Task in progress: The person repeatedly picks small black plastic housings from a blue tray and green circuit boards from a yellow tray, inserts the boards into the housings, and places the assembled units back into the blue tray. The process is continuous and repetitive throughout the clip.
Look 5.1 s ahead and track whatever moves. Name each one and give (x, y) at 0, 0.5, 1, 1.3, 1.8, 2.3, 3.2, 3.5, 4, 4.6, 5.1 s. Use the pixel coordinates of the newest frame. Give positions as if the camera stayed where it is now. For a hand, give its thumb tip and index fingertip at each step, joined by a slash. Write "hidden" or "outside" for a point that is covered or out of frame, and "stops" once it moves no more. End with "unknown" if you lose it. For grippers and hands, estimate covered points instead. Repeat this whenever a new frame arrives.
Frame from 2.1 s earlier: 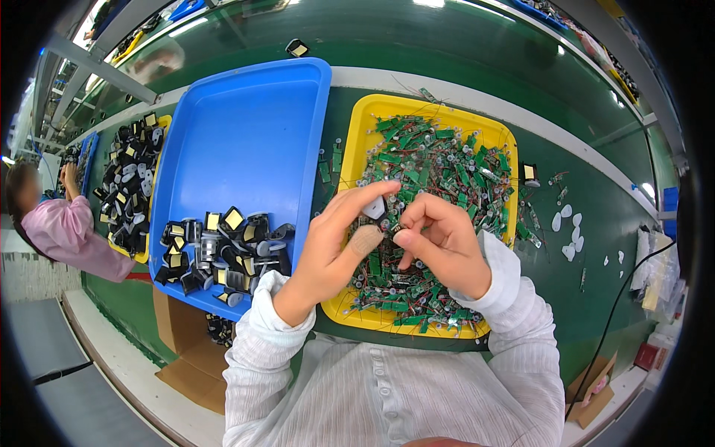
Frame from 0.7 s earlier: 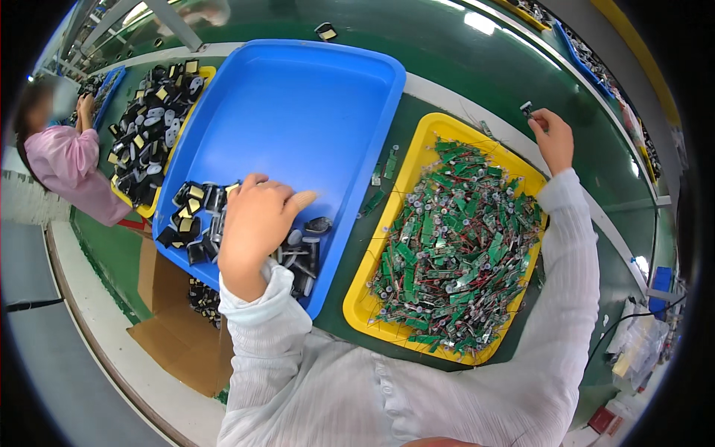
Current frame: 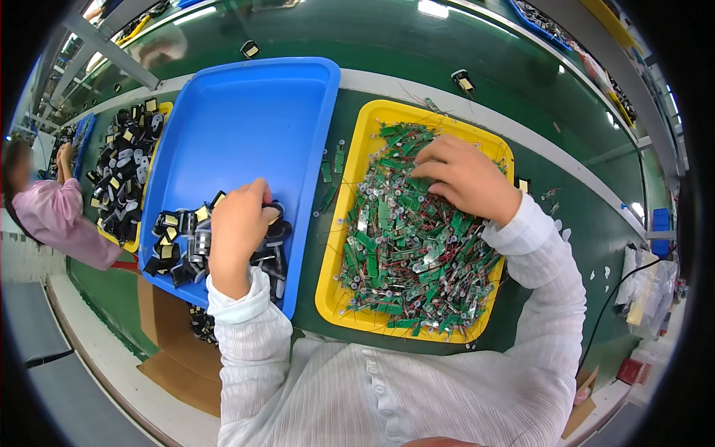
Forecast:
black plastic housing with grey cap: (271, 212) (281, 204) (371, 212) (394, 203) (394, 203) (396, 213) (398, 213) (389, 211) (382, 222) (383, 221) (394, 205)
green circuit board with wires: hidden (473, 172) (394, 238) (407, 226) (405, 233) (400, 242) (387, 241) (388, 233) (394, 227) (390, 233) (389, 222)
left hand: (273, 208)/(261, 198) (278, 219)/(274, 196) (366, 234)/(366, 208) (386, 246)/(385, 214) (389, 246)/(380, 215) (378, 245)/(381, 223) (371, 240)/(378, 217) (377, 239)/(368, 201) (367, 222)/(370, 197) (376, 231)/(366, 199) (380, 231)/(380, 179)
right hand: (433, 188)/(424, 177) (482, 176)/(480, 168) (403, 238)/(402, 231) (405, 229)/(404, 225) (396, 236)/(407, 233) (387, 246)/(400, 238) (386, 247)/(390, 239) (390, 237)/(387, 226) (399, 230)/(398, 216) (394, 232)/(391, 229) (388, 232)/(396, 227)

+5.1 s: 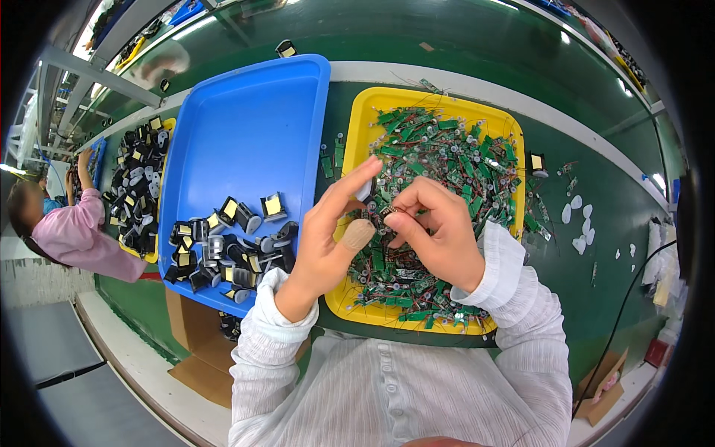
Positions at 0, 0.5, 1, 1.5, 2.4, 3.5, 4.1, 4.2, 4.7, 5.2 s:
black plastic housing with grey cap: (370, 197) (367, 199) (443, 164) (473, 62) (368, 50) stops
black plastic housing with grey cap: (273, 207) (273, 207) (276, 203) (279, 200) (362, 187) (369, 200) (373, 204) (375, 204) (365, 197) (356, 215)
green circuit board with wires: (387, 212) (380, 212) (454, 191) hidden hidden hidden hidden hidden hidden hidden
green circuit board with wires: hidden hidden hidden hidden (385, 210) (382, 227) (385, 225) (386, 226) (375, 221) (386, 219)
left hand: (376, 223)/(371, 169) (375, 225)/(372, 171) (303, 212)/(288, 201) (288, 206)/(273, 205) (359, 216)/(358, 187) (360, 223)/(361, 206) (352, 222)/(365, 205) (359, 225)/(367, 206) (365, 233)/(355, 198) (351, 222)/(355, 185)
right hand: (385, 223)/(394, 217) (387, 225)/(392, 217) (453, 197)/(456, 183) (481, 72)/(478, 63) (390, 222)/(397, 206) (374, 238)/(382, 223) (381, 236)/(385, 225) (381, 237)/(385, 225) (382, 229)/(381, 219) (389, 226)/(391, 216)

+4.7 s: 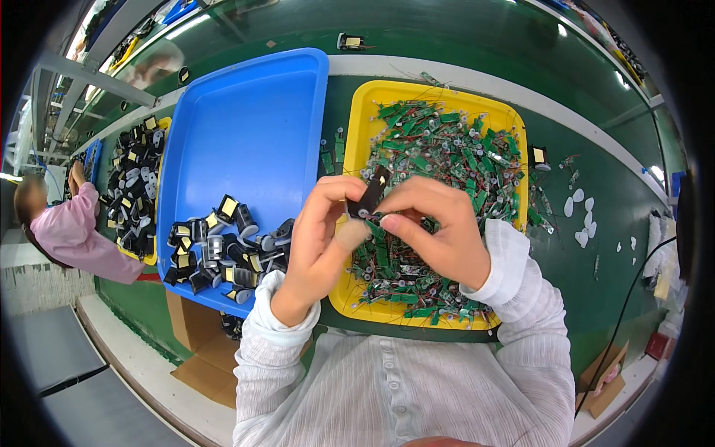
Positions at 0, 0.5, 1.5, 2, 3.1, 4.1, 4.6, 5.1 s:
black plastic housing with grey cap: (371, 193) (362, 212) (367, 211) (367, 210) (438, 156) (420, 61) stops
black plastic housing with grey cap: (228, 207) (228, 207) (228, 207) (228, 207) hidden (235, 146) (350, 156) (376, 180)
green circuit board with wires: (380, 218) (392, 215) (388, 217) (383, 224) (479, 176) hidden hidden hidden
left hand: (370, 230)/(359, 194) (355, 219)/(359, 181) (366, 215)/(369, 180) (372, 225)/(375, 174) (240, 204)/(236, 189) (252, 168)/(235, 158) (358, 185)/(347, 157) (382, 207)/(374, 183)
right hand: (387, 226)/(385, 215) (395, 223)/(396, 212) (394, 222)/(394, 206) (383, 235)/(394, 231) (478, 189)/(486, 174) (426, 204)/(427, 187) (423, 199)/(421, 186) (435, 202)/(431, 192)

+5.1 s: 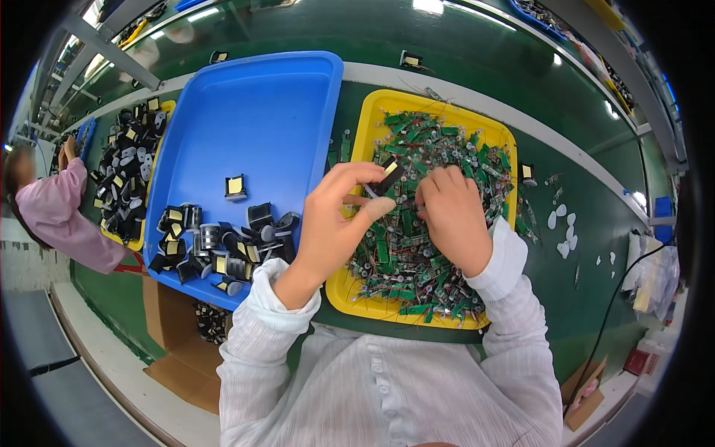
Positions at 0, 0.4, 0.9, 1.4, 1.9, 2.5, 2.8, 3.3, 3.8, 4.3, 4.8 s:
black plastic housing with grey cap: (385, 178) (398, 166) (407, 166) (413, 166) (411, 171) (421, 171) (412, 173) (401, 173) (404, 189) stops
green circuit board with wires: hidden (404, 204) (408, 205) (404, 212) (401, 217) (404, 216) (393, 224) (401, 214) (408, 213) (406, 219) (400, 220)
left hand: (389, 203)/(382, 180) (397, 213)/(387, 184) (403, 217)/(393, 187) (398, 219)/(391, 193) (396, 223)/(390, 200) (393, 220)/(399, 196) (383, 216)/(388, 198) (382, 211)/(374, 177) (384, 212)/(384, 183) (386, 216)/(384, 189) (388, 218)/(389, 178)
right hand: (432, 206)/(429, 196) (411, 207)/(415, 198) (413, 212)/(421, 204) (409, 217)/(417, 208) (404, 222)/(412, 213) (406, 219)/(413, 209) (397, 229)/(400, 212) (404, 222)/(407, 207) (414, 212)/(416, 206) (411, 219)/(412, 209) (403, 223)/(403, 223)

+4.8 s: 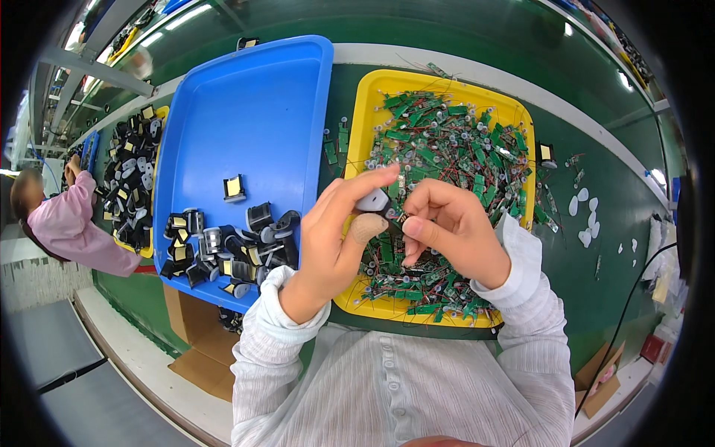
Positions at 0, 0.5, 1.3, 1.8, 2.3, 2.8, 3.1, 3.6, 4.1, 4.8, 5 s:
black plastic housing with grey cap: (380, 206) (393, 195) (457, 57) (459, 50) (409, 39) stops
black plastic housing with grey cap: (234, 188) (234, 188) (234, 188) (236, 171) (367, 140) (363, 150) (390, 162) (405, 168) (407, 173) (409, 183) (414, 180)
green circuit board with wires: hidden hidden hidden hidden hidden hidden (427, 183) (421, 191) (432, 201) (415, 210) (413, 204)
left hand: (387, 219)/(385, 174) (381, 216)/(387, 162) (241, 200)/(233, 186) (248, 171)/(234, 171) (377, 166)/(369, 146) (370, 176)/(367, 154) (386, 187)/(387, 163) (398, 205)/(398, 173) (403, 209)/(401, 176) (391, 208)/(399, 185) (397, 209)/(405, 180)
right hand: (403, 224)/(404, 222) (408, 218)/(417, 214) (493, 85)/(496, 79) (487, 70)/(478, 50) (426, 177)/(443, 166) (446, 181)/(436, 176) (435, 192)/(437, 177) (425, 199)/(430, 191) (426, 206)/(433, 197) (414, 217)/(418, 205) (417, 211)/(421, 201)

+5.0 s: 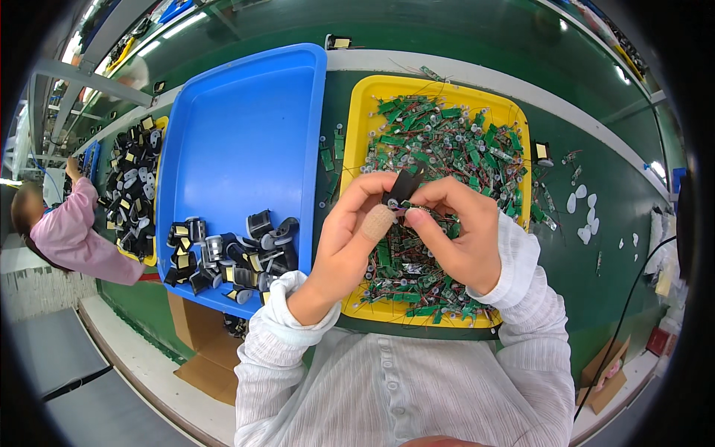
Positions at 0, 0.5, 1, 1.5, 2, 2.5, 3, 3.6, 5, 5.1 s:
black plastic housing with grey cap: (404, 186) (400, 198) (401, 194) (382, 197) (385, 205) (390, 210) (392, 209) (393, 211) (387, 206) (385, 205)
green circuit board with wires: (407, 209) (405, 222) (403, 219) (404, 214) (415, 214) (413, 217) (414, 218) (411, 222) (404, 221) (403, 223)
left hand: (391, 214)/(398, 185) (387, 222)/(390, 196) (382, 222)/(392, 197) (387, 224)/(375, 175) (377, 215)/(386, 171) (388, 219)/(391, 176) (388, 221)/(392, 173) (388, 222)/(398, 174) (402, 237)/(401, 172) (405, 235)/(403, 172)
right hand: (411, 215)/(414, 205) (407, 229)/(409, 216) (406, 225)/(408, 212) (412, 226)/(410, 209) (423, 214)/(420, 197) (419, 224)/(417, 208) (419, 224)/(417, 208) (414, 229)/(417, 228) (411, 230)/(411, 223) (411, 230)/(410, 220)

